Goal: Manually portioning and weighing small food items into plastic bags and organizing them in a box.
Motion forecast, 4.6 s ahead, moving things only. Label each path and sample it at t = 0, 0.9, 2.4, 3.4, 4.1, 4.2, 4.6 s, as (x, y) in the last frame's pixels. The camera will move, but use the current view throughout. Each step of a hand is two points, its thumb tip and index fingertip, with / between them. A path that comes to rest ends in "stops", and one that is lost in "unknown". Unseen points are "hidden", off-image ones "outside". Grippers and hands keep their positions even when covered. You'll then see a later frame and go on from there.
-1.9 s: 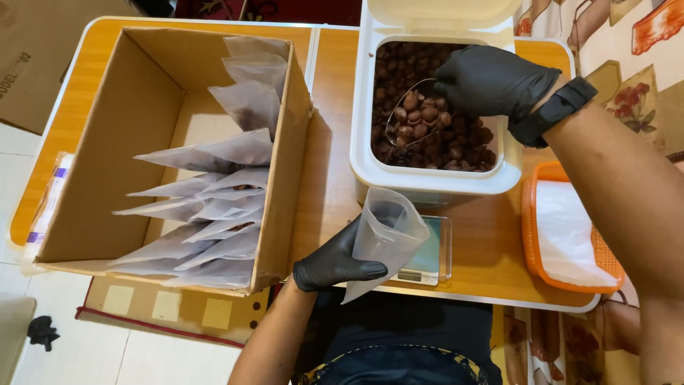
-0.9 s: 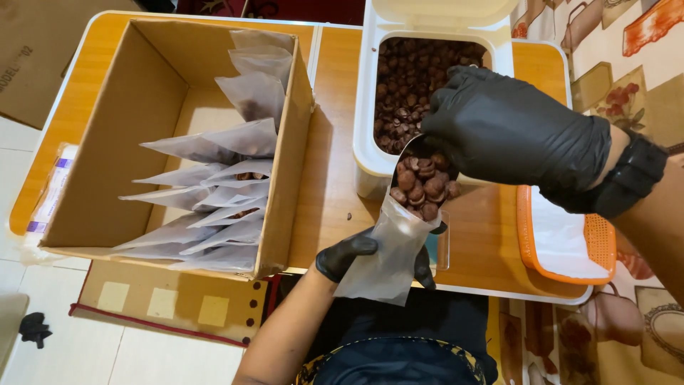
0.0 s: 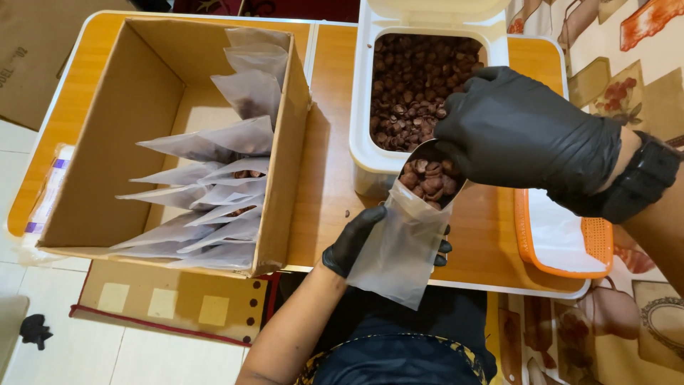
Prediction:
metal scoop: (434, 171) (420, 194) (426, 125) (414, 122) stops
translucent plastic bag: (400, 247) (401, 247) (372, 230) (377, 237) (395, 249) (398, 233) (385, 195)
left hand: (380, 209)/(443, 223) (397, 218)/(422, 192) (350, 198)/(390, 185) (383, 212)/(382, 186) (355, 217)/(391, 206) (322, 198)/(393, 202) (356, 230)/(365, 200)
right hand: (439, 147)/(459, 145) (472, 139)/(485, 178) (476, 138)/(486, 122) (438, 221)/(440, 218) (422, 237)/(420, 220) (426, 225)/(425, 206) (437, 162)/(433, 140)

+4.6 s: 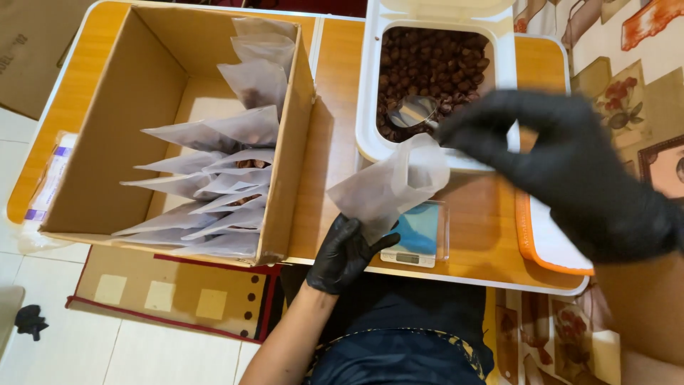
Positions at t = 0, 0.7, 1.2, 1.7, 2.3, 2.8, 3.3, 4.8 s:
metal scoop: (418, 113) (429, 58) (394, 76) (400, 112) (405, 127) (401, 126) (404, 125) (425, 84)
translucent plastic bag: (389, 188) (380, 204) (396, 200) (395, 198) (396, 198) (396, 198) (397, 200) (377, 202)
left hand: (359, 223)/(368, 193) (334, 213)/(354, 189) (353, 205)/(370, 179) (356, 194)/(363, 181) (358, 191)/(363, 180) (359, 191)/(364, 178) (361, 192)/(365, 176) (337, 207)/(352, 189)
right hand: (446, 153)/(442, 131) (475, 58)/(472, 55) (438, 69)/(436, 79) (419, 120)/(432, 116) (420, 126)/(433, 129) (417, 126)/(436, 134) (413, 119)/(425, 126) (451, 60)/(467, 75)

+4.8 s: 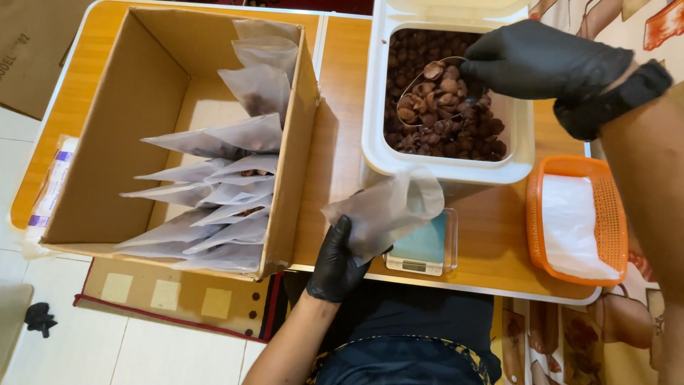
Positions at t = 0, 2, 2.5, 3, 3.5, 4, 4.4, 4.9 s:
metal scoop: (436, 90) hidden (455, 142) (429, 133) stops
translucent plastic bag: (386, 212) (390, 203) (387, 208) (402, 216) (406, 222) (406, 229) (433, 247) (432, 243)
left hand: (345, 218)/(359, 198) (351, 193)/(384, 180) (343, 213)/(376, 198) (358, 215)/(383, 198) (356, 213)/(393, 197) (364, 233)/(385, 197) (383, 245)/(401, 231) (428, 263)/(431, 216)

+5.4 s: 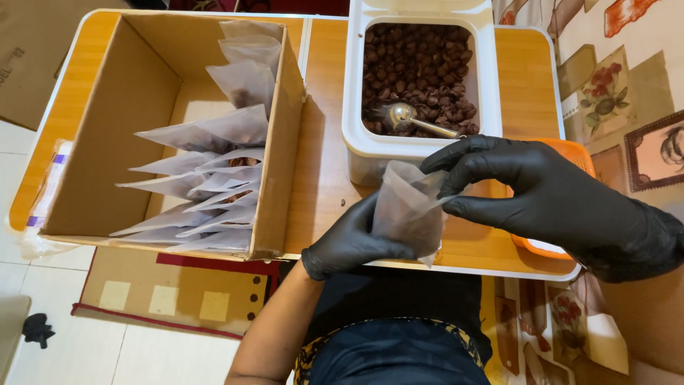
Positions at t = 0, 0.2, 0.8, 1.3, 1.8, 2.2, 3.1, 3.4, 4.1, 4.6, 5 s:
translucent plastic bag: (408, 213) (408, 214) (418, 230) (429, 231) (450, 220) (456, 223) (457, 221) (456, 222) (458, 223) (447, 221) (441, 221)
left hand: (415, 249)/(415, 201) (411, 250)/(412, 195) (411, 269)/(418, 217) (383, 237)/(386, 191) (359, 236)/(360, 236) (374, 269)/(381, 248) (367, 255)/(371, 248) (374, 268)/(380, 249) (361, 237)/(363, 235) (347, 202)/(346, 191) (360, 204)/(359, 194)
right hand: (451, 211)/(440, 200) (449, 215)/(441, 203) (447, 217)/(435, 213) (473, 205)/(463, 193) (494, 205)/(491, 197) (502, 211)/(498, 204) (506, 208)/(500, 204) (502, 210)/(498, 205) (503, 209)/(497, 203) (489, 207)/(484, 200) (482, 209)/(476, 201)

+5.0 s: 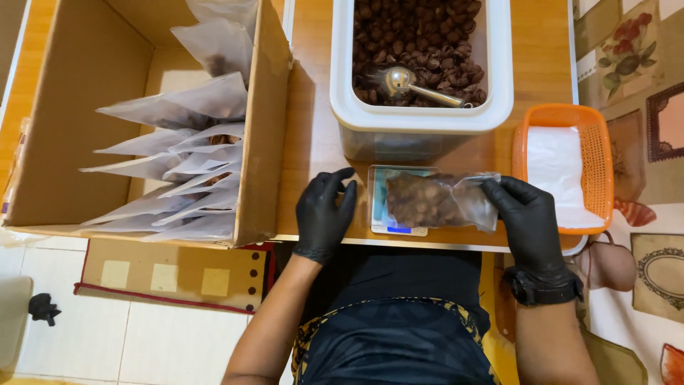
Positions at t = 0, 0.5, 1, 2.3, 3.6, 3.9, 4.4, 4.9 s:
translucent plastic bag: (440, 200) (424, 200) (403, 189) (418, 196) (420, 197) (419, 197) (428, 189) (407, 167)
left hand: (353, 183)/(352, 172) (386, 193)/(386, 171) (364, 181)/(369, 170) (357, 198)/(353, 186) (363, 202)/(361, 185) (362, 203)/(361, 187) (374, 197)/(378, 171) (416, 190)/(424, 167)
right hand: (486, 186)/(479, 177) (481, 183)/(478, 176) (457, 220)/(456, 207) (470, 180)/(473, 175) (476, 190)/(479, 174) (467, 196)/(467, 190) (457, 210)/(457, 197) (434, 195)/(475, 75)

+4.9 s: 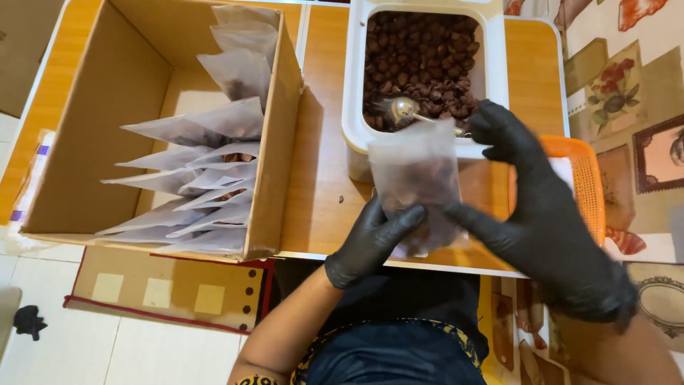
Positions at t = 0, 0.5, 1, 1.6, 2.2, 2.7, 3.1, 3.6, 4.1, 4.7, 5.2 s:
translucent plastic bag: (417, 187) (467, 143) (467, 137) (477, 134) (461, 163) (431, 246) (424, 249) (441, 256) (454, 224) (424, 221) (422, 221)
left hand: (423, 209)/(430, 189) (433, 180)/(445, 127) (426, 137)/(459, 110) (433, 144)/(456, 119) (440, 213)/(435, 171) (393, 267)/(407, 223) (394, 266)/(407, 222) (395, 262)/(407, 229) (363, 213)/(364, 194) (370, 220)/(364, 204) (368, 218)/(365, 198)
right hand: (442, 214)/(480, 109) (483, 164)/(497, 80) (489, 144)/(484, 75) (495, 128)/(475, 81) (470, 212)/(545, 111) (492, 241)/(470, 228) (468, 235)/(458, 231) (483, 255)/(468, 241) (491, 220)/(487, 211) (464, 214)/(466, 210) (482, 208)/(489, 201)

